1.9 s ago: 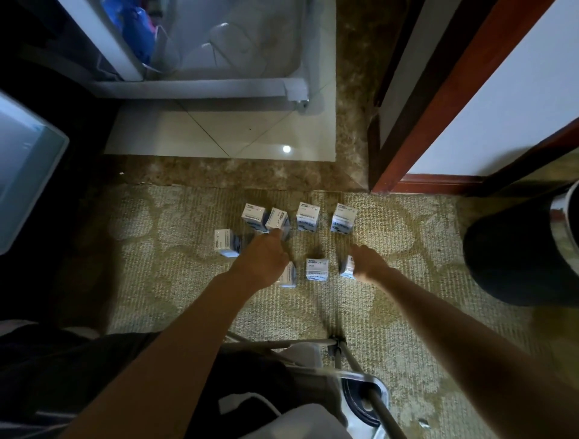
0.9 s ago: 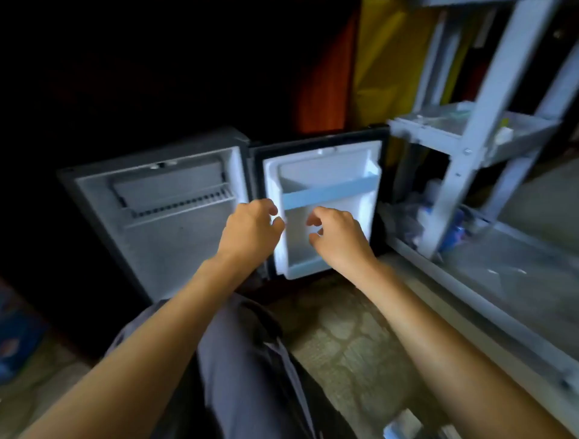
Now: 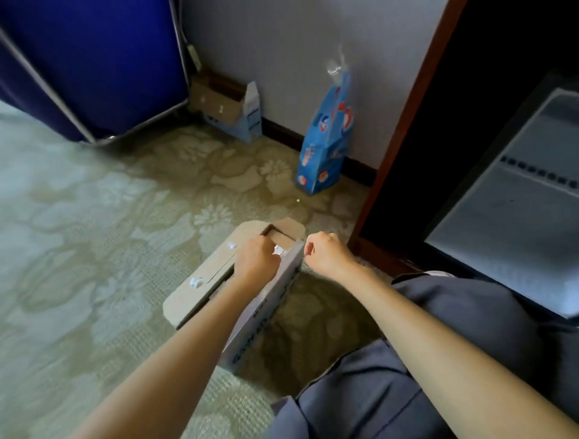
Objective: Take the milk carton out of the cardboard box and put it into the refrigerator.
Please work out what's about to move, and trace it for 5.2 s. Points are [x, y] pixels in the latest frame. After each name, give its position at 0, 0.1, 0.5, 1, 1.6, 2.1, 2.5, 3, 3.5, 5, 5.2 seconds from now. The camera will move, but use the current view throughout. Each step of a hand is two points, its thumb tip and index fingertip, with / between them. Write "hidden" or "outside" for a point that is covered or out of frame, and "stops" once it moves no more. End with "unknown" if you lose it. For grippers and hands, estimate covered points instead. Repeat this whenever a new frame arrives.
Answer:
cardboard milk box: [249, 294] [241, 289] [237, 289] [240, 292] [250, 298] stops
blue and white milk carton: hidden hidden [224, 290] [226, 292] [230, 293] [228, 274] [305, 218] [495, 204] [569, 164] [551, 140] [548, 139]
blue and white milk carton: hidden hidden [248, 259] [248, 259] [249, 259] [254, 235] [344, 209] [568, 217] outside outside outside
left hand: [268, 254]/[273, 259] [251, 263]/[256, 263] [215, 297]/[214, 297] [222, 293]/[216, 294] [224, 289]/[224, 285] [229, 262]/[218, 261] [306, 199]/[295, 189] [515, 176]/[502, 171] outside/[578, 134] [555, 165]/[533, 145] [550, 168]/[531, 143]
right hand: [309, 251]/[305, 252] [300, 258]/[298, 259] [267, 257]/[265, 259] [258, 264]/[258, 256] [248, 265]/[258, 255] [250, 234]/[266, 226] [339, 195]/[369, 196] [553, 196]/outside outside [577, 185]/outside [561, 180]/outside

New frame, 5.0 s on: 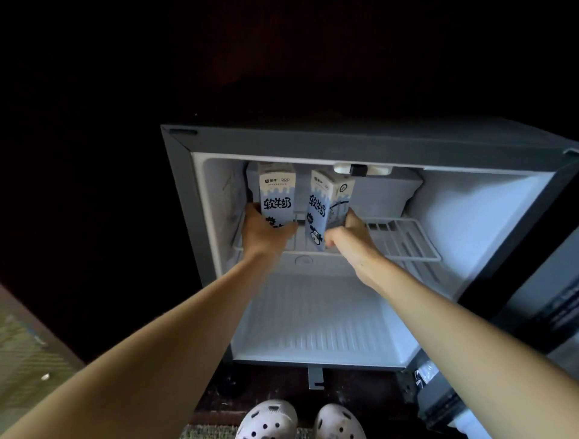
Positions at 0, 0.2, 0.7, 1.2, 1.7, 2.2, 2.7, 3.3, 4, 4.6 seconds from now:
blue and white milk carton: [327, 207] [327, 206] [321, 204] [309, 194] [304, 194] [298, 197] stops
left hand: [296, 224]/[268, 206] [295, 227]/[267, 202] [298, 227]/[274, 195] [270, 225]/[266, 203] [270, 229]/[266, 202] [182, 269]/[213, 233] unknown
right hand: [325, 240]/[322, 222] [310, 238]/[327, 216] [308, 237]/[316, 212] [298, 220]/[307, 197] [299, 225]/[308, 206] [259, 250]/[254, 238] outside outside outside unknown

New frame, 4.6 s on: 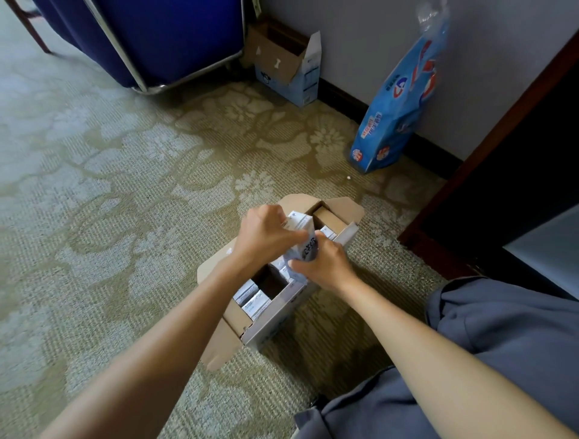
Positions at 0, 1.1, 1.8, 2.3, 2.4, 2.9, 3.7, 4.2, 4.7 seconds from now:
blue and white milk carton: [300, 243] [341, 242] outside outside outside outside outside outside outside
blue and white milk carton: hidden [281, 245] [505, 194] outside outside outside outside outside outside
left hand: [304, 231]/[285, 233] [280, 266]/[284, 236] [535, 163]/[505, 156] outside outside outside outside outside outside
right hand: [290, 260]/[304, 240] [329, 252]/[343, 236] outside outside outside outside outside outside outside

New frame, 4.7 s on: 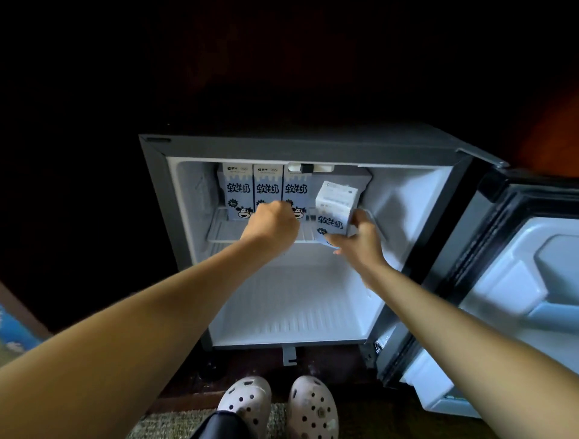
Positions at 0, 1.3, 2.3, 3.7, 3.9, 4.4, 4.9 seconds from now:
blue and white milk carton: [334, 214] [328, 190] stops
left hand: [280, 214]/[287, 231] [284, 225]/[295, 211] [231, 222]/[250, 216] outside outside unknown
right hand: [324, 232]/[334, 214] [321, 215]/[330, 190] [292, 240]/[295, 224] outside outside outside outside

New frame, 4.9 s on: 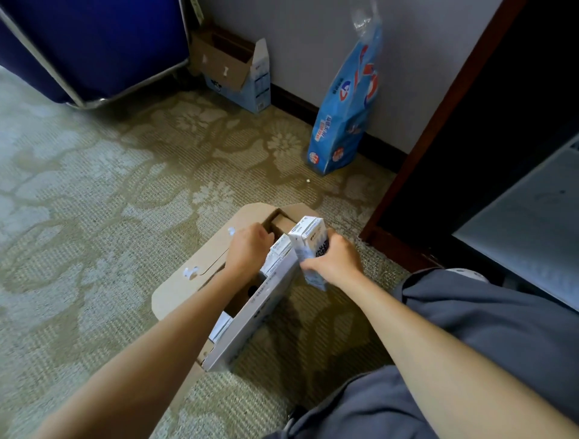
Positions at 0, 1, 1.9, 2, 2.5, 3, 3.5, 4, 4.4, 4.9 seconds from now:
blue and white milk carton: [311, 250] [316, 249] [511, 175] [578, 180] outside outside outside outside outside outside
blue and white milk carton: [271, 262] [266, 258] [440, 168] [492, 170] outside outside outside outside [577, 228] [522, 233]
left hand: [269, 231]/[263, 245] [270, 262]/[260, 260] [442, 159]/[437, 137] [497, 159]/[495, 135] outside outside outside outside outside [543, 227]/[548, 217]
right hand: [302, 261]/[316, 240] [309, 263]/[319, 240] [491, 183]/[521, 159] [558, 189]/outside outside outside outside outside outside [533, 247]/[544, 230]

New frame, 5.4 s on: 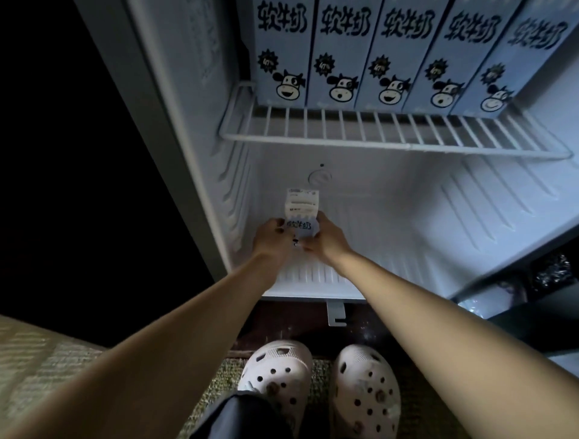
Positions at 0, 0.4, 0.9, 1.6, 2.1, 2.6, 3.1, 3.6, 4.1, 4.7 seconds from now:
blue and white milk carton: [300, 217] [289, 196] [292, 196] [300, 192] stops
left hand: [290, 231]/[290, 223] [278, 223]/[288, 207] [284, 221]/[293, 210] [197, 270]/[216, 258] unknown
right hand: [300, 239]/[303, 215] [292, 218]/[296, 196] [293, 212]/[296, 198] [276, 245]/[250, 244] unknown

